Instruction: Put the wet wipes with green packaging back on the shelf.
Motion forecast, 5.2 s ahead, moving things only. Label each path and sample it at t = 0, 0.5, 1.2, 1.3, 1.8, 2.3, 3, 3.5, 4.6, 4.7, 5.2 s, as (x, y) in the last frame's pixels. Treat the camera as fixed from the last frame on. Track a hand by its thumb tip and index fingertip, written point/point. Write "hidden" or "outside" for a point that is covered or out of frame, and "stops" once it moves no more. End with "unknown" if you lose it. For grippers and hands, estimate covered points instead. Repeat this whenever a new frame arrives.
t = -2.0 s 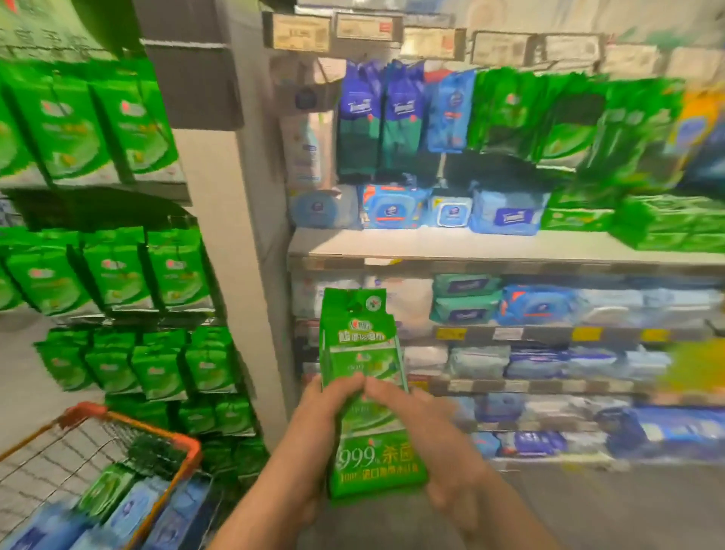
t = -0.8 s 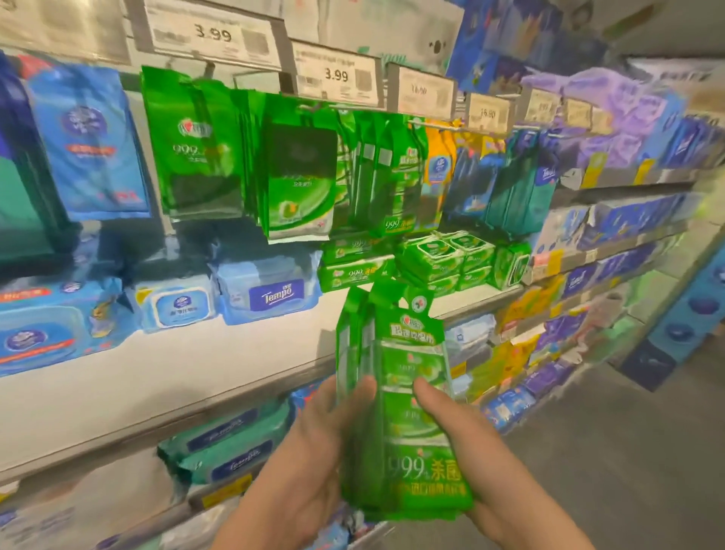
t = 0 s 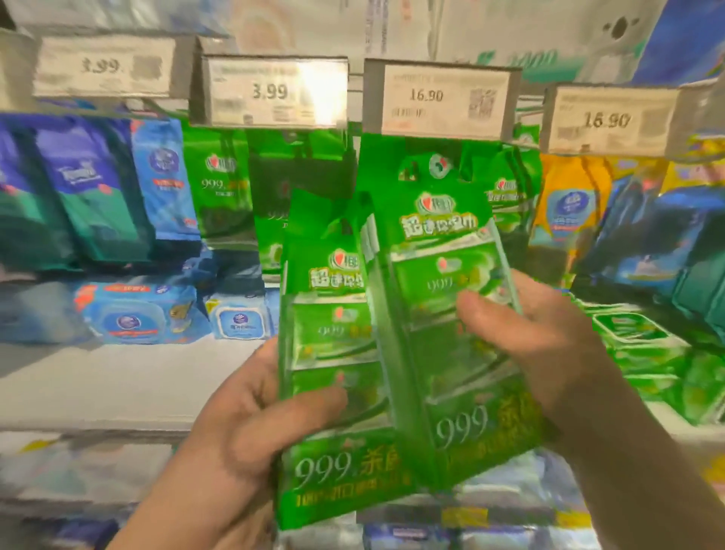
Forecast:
tall green mini wet wipes multipack: hidden (397, 269) (372, 225) (376, 219) (380, 195) (380, 195) hidden hidden hidden hidden hidden
tall green mini wet wipes multipack: (338, 363) (278, 339) (262, 333) (263, 335) (292, 335) (376, 337) (422, 229) (414, 246) (406, 228) stops
left hand: (373, 428)/(371, 332) (307, 405)/(316, 323) (311, 392)/(327, 322) (314, 397)/(329, 324) (320, 360)/(343, 319) (361, 336)/(391, 315) (413, 296)/(418, 239) (407, 278)/(419, 248) (383, 296)/(382, 300) (379, 324)/(360, 317) (270, 442)/(219, 395)
right hand: (439, 301)/(438, 289) (422, 244)/(417, 234) (419, 216)/(439, 231) (417, 223)/(432, 237) (418, 294)/(413, 301) (401, 357)/(379, 349) (441, 292)/(416, 260) (427, 276)/(406, 260) (414, 281)/(415, 291) (402, 326)/(414, 325) (301, 445)/(325, 413)

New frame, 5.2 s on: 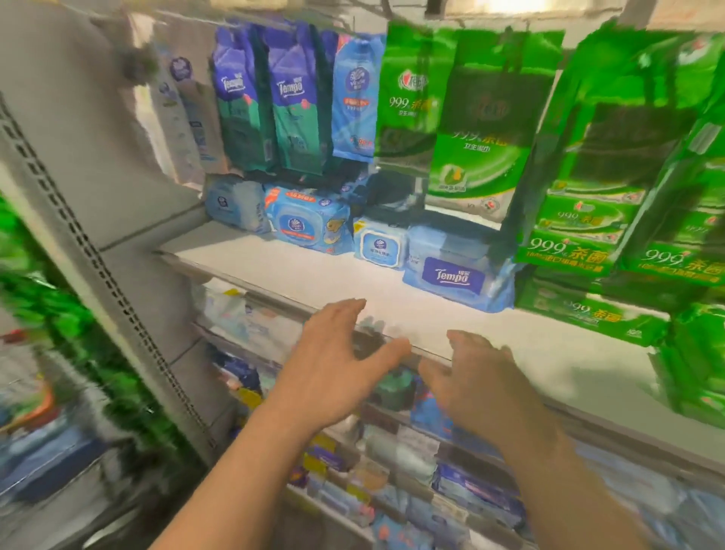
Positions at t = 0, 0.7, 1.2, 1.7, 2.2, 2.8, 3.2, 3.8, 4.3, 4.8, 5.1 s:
left hand: (405, 339)/(364, 293) outside outside outside outside outside outside outside outside outside outside
right hand: (421, 359)/(444, 343) outside/(62, 416) outside outside outside outside outside outside outside outside outside

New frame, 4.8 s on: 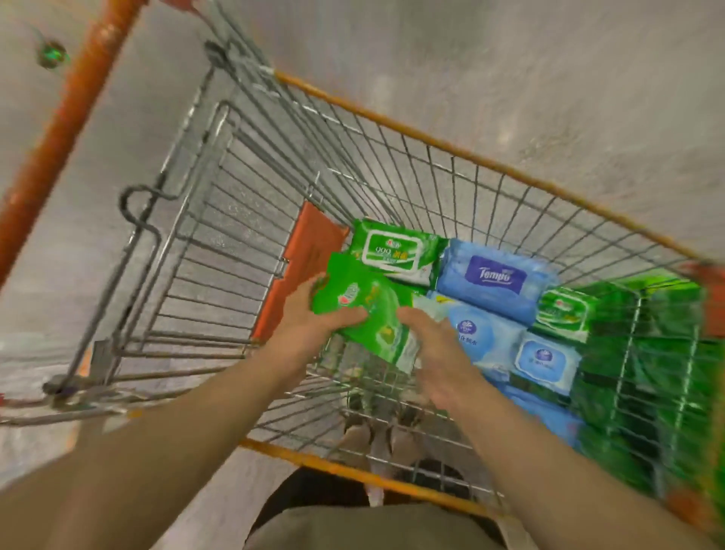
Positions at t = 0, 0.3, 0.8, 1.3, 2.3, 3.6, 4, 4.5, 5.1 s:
small green wet wipes packet: (368, 308) (402, 245) hidden hidden hidden hidden hidden hidden hidden
left hand: (374, 308)/(342, 282) (407, 249)/(397, 228) unknown
right hand: (386, 309)/(390, 304) (431, 271)/(430, 255) unknown

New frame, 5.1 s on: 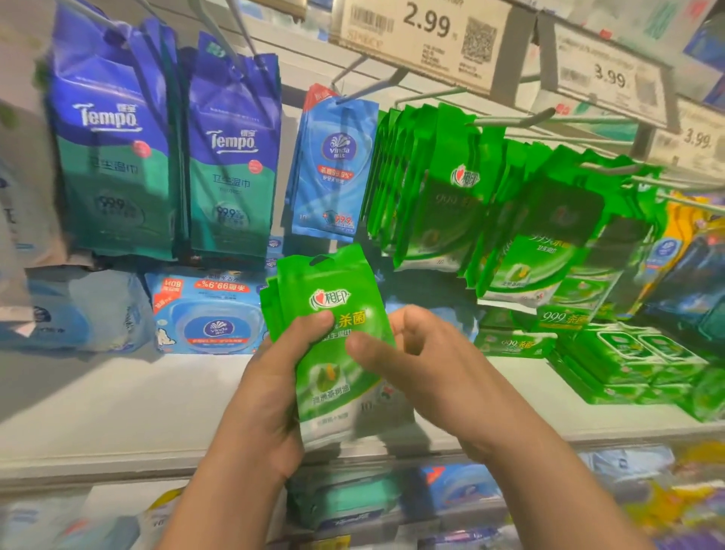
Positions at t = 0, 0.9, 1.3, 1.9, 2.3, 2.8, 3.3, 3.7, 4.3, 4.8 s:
small green wet wipes packet: (340, 344) (529, 246) (531, 222) (467, 202) (457, 197) (455, 198) (455, 198) (455, 198) (455, 198) hidden
small green wet wipes packet: hidden (345, 359) (342, 361) (338, 359) (330, 354) (341, 354) (381, 349) (438, 348) (555, 213) (484, 209)
small green wet wipes packet: hidden hidden hidden hidden hidden hidden (307, 346) (323, 344) stops
left hand: (342, 320)/(352, 310) (356, 338)/(362, 320) (337, 329)/(344, 321) (369, 353)/(326, 349) (328, 338)/(330, 331) (348, 340)/(344, 318) (317, 305)/(323, 300) (327, 327)/(327, 319) (318, 329)/(316, 324) (306, 344)/(309, 342)
right hand: (348, 329)/(377, 346) (537, 263)/(529, 263) (541, 231)/(534, 240) (462, 252)/(449, 268) (455, 244)/(446, 273) (362, 338)/(380, 358) (401, 335)/(402, 351) (472, 340)/(461, 333) (584, 233)/(564, 238) (492, 257)/(479, 294)

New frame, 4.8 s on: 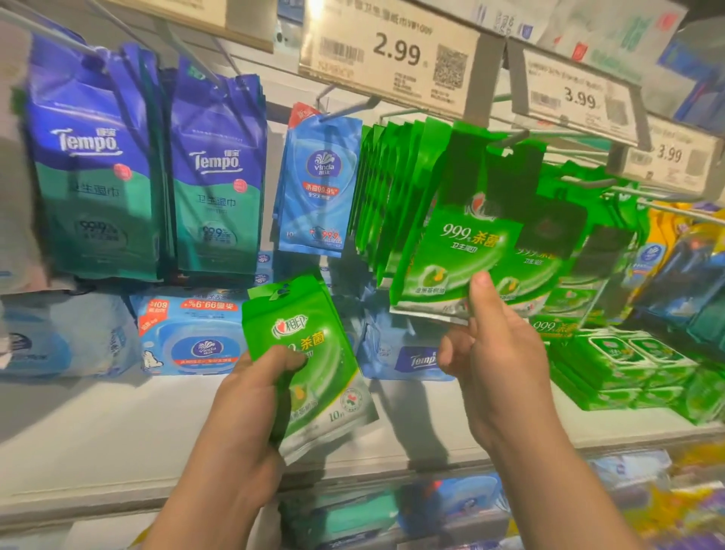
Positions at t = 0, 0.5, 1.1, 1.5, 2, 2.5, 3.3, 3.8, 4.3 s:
small green wet wipes packet: (467, 227) (448, 222) (449, 219) (449, 219) hidden hidden hidden hidden hidden
small green wet wipes packet: (309, 365) (300, 359) (319, 365) (351, 345) (489, 244) (477, 241) (461, 227) (466, 223) (466, 223)
small green wet wipes packet: hidden hidden (259, 332) (271, 336) (303, 333) (306, 330) (286, 297) (398, 297) hidden
left hand: (295, 363)/(298, 361) (306, 354)/(302, 329) (326, 365)/(304, 325) (282, 336)/(288, 319) (303, 334)/(309, 319) (305, 331)/(310, 311) (291, 318)/(297, 281) (414, 326)/(390, 273) unknown
right hand: (478, 271)/(466, 309) (465, 260)/(445, 288) (338, 368)/(365, 381) (377, 346)/(385, 355) (521, 278)/(511, 274) (497, 264)/(484, 291) (453, 296)/(425, 327) (426, 358)/(407, 375) unknown

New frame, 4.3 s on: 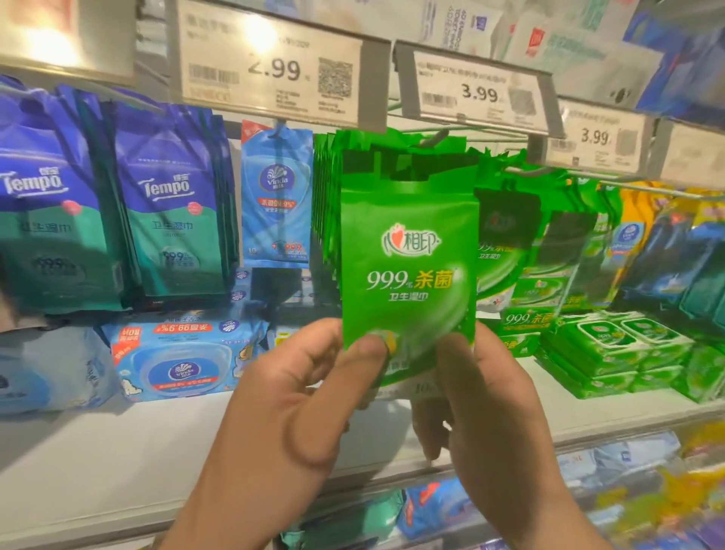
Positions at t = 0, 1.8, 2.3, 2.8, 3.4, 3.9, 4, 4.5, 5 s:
small green wet wipes packet: hidden (548, 265) (516, 251) (503, 244) (503, 244) (503, 244) (503, 244) hidden hidden

